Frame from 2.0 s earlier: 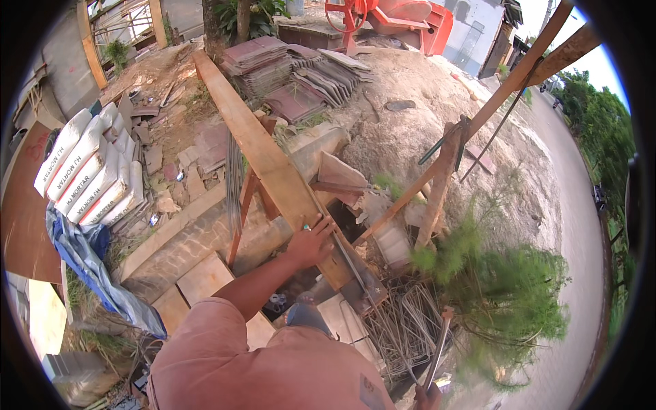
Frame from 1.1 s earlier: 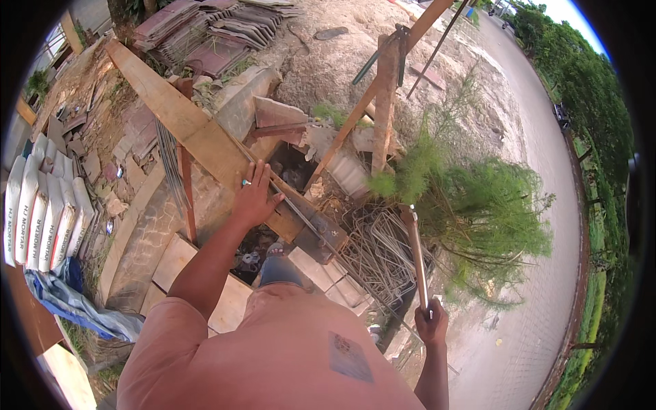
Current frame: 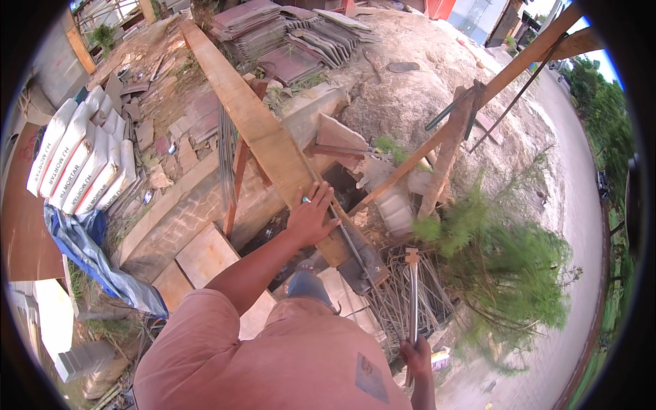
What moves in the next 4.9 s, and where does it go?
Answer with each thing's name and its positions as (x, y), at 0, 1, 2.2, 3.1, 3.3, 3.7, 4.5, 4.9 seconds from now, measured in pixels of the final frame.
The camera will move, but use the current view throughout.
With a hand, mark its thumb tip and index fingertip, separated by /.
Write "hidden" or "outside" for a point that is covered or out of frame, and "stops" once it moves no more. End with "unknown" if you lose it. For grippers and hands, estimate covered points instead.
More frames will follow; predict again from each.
steel rebar bending lever: (414, 299) (429, 307) (425, 274) (405, 242) (414, 243) (429, 237) (460, 224) (409, 272)
steel rebar rod: (370, 281) hidden (375, 289) (377, 297) (377, 297) (377, 297) (398, 378) (350, 294)
right hand: (402, 343)/(407, 344) (453, 318)/(456, 316) (464, 260)/(467, 254) (444, 237)/(445, 230) (452, 241)/(455, 235) (455, 230)/(464, 225) (468, 235)/(473, 221) (433, 296)/(448, 289)

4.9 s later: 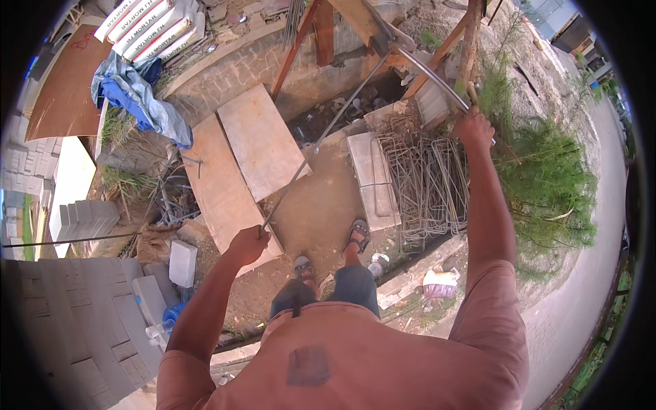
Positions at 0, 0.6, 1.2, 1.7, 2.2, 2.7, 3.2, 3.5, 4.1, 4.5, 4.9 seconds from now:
steel rebar bending lever: (435, 79) (426, 88) (417, 94) (406, 99) (411, 101) (404, 97) (429, 105) (508, 32) outside outside outside
steel rebar rod: (379, 64) (381, 63) (388, 69) (391, 73) (389, 73) (395, 73) (382, 76) outside outside outside outside
left hand: (270, 233)/(263, 243) (247, 226)/(241, 237) (204, 133)/(195, 138) (212, 107)/(209, 109) (262, 93)/(254, 100) (265, 83)/(259, 87) (267, 93)/(258, 98) (231, 64)/(224, 78) (223, 70)/(218, 86) (211, 62)/(203, 80) (213, 81)/(212, 101)
right hand: (457, 112)/(473, 115) (451, 125)/(461, 130) (424, 134)/(431, 155) (401, 143)/(409, 160) (411, 139)/(419, 159) (396, 135)/(403, 159) (423, 152)/(431, 164) (466, 72)/(479, 82) (453, 35)/(470, 35) (458, 2)/(465, 9) (460, 18)/(462, 24)

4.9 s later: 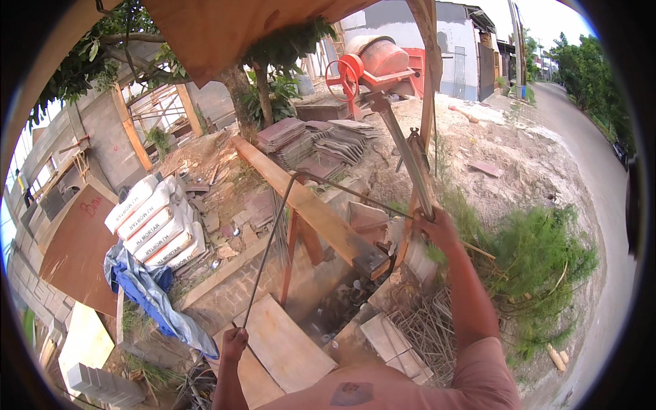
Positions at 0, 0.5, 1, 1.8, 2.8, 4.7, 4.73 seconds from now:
steel rebar bending lever: (406, 156) (434, 270) (426, 269) (418, 267) (439, 286) (440, 277) (440, 276)
steel rebar rod: (295, 175) (368, 253) (366, 255) (361, 247) (363, 248) (362, 254) (362, 253)
left hand: (242, 327)/(245, 341) (306, 304)/(301, 312) (302, 288)/(297, 295) (298, 274)/(293, 281) (298, 275)/(293, 282) (295, 279)/(289, 286) (295, 279)/(289, 286)
right hand: (415, 217)/(418, 214) (432, 310)/(438, 316) (423, 311)/(429, 317) (414, 309)/(420, 314) (456, 303)/(468, 304) (468, 256)/(466, 255) (468, 255)/(466, 255)

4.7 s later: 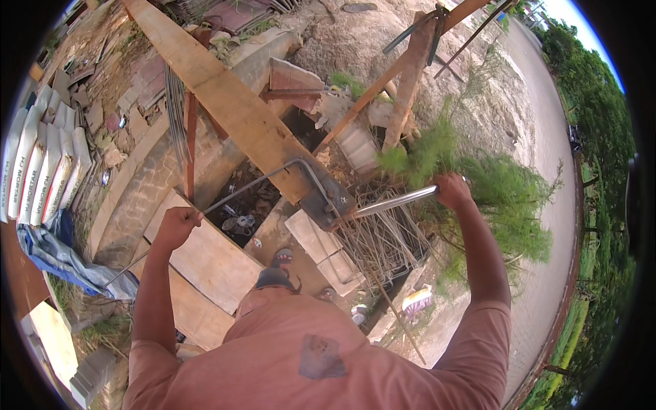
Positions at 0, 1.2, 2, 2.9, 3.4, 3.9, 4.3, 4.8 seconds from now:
steel rebar bending lever: (398, 201) (386, 170) (369, 244) (374, 246) (373, 245) (371, 249) (346, 255) (368, 242)
steel rebar rod: (297, 161) (297, 155) (297, 141) (299, 147) (293, 157) (293, 162) (286, 150) (300, 147)
left hand: (201, 216)/(195, 226) (388, 340)/(379, 332) (141, 230)/(141, 234) (147, 230)/(144, 238) (153, 244)/(150, 236) (221, 268)/(216, 266) (204, 246)/(200, 243) (176, 222)/(175, 228)
right hand: (439, 189)/(436, 186) (427, 175)/(427, 173) (391, 287)/(401, 288) (393, 289)/(407, 287) (386, 289)/(397, 292) (384, 291)/(395, 292) (361, 302)/(371, 306) (377, 287)/(386, 292)

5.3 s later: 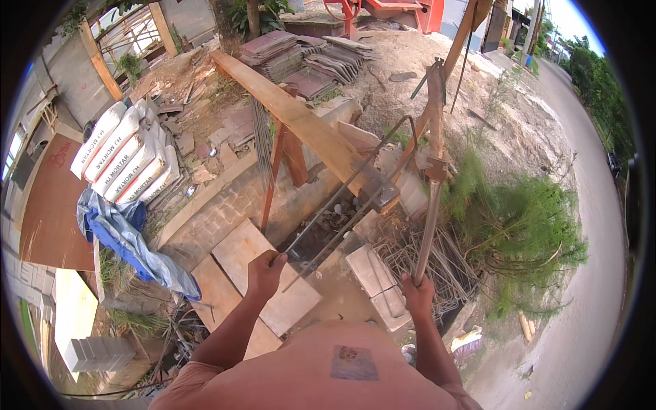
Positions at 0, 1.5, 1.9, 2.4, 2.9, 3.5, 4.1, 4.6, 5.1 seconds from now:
steel rebar bending lever: (430, 222) (437, 216) (440, 211) (427, 195) (427, 202) (440, 198) (445, 239) (441, 214) (437, 215)
steel rebar rod: (406, 118) (407, 41) (395, 40) (307, 115) (318, 132) (312, 122) stops
left hand: (284, 255)/(282, 260) (403, 36)/(392, 43) (394, 40)/(384, 46) (303, 113)/(294, 114) (318, 148)/(310, 135) (313, 137)/(305, 122) (310, 135)/(303, 119) unknown
right hand: (404, 275)/(406, 282) (398, 242)/(400, 248) (405, 238)/(406, 241) (412, 237)/(418, 239) (414, 245)/(420, 251) (424, 241)/(432, 247) (470, 231)/(474, 233) (456, 196)/(462, 195) (453, 197)/(459, 195)

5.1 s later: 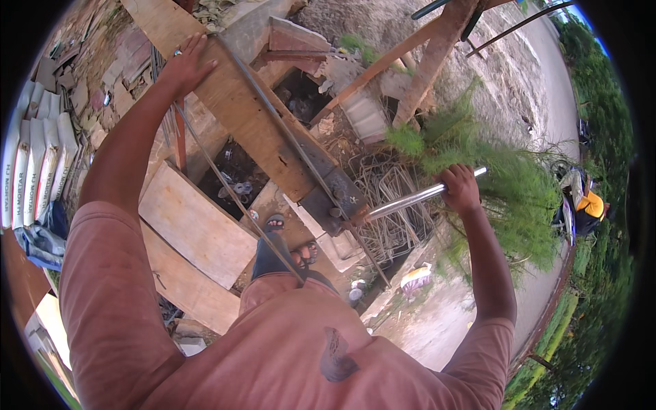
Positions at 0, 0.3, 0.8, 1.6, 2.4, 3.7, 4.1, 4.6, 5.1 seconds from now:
steel rebar bending lever: (410, 199) (411, 200) (410, 204) (358, 274) (366, 276) (386, 259) (367, 274) (337, 302) (387, 298)
right hand: (437, 178)/(447, 181) (440, 181)/(444, 181) (463, 185)/(466, 186) (375, 332)/(377, 337) (380, 331)/(383, 337) (419, 299)/(421, 301) (379, 314)/(385, 320) (366, 335)/(368, 345) (361, 334)/(361, 341)

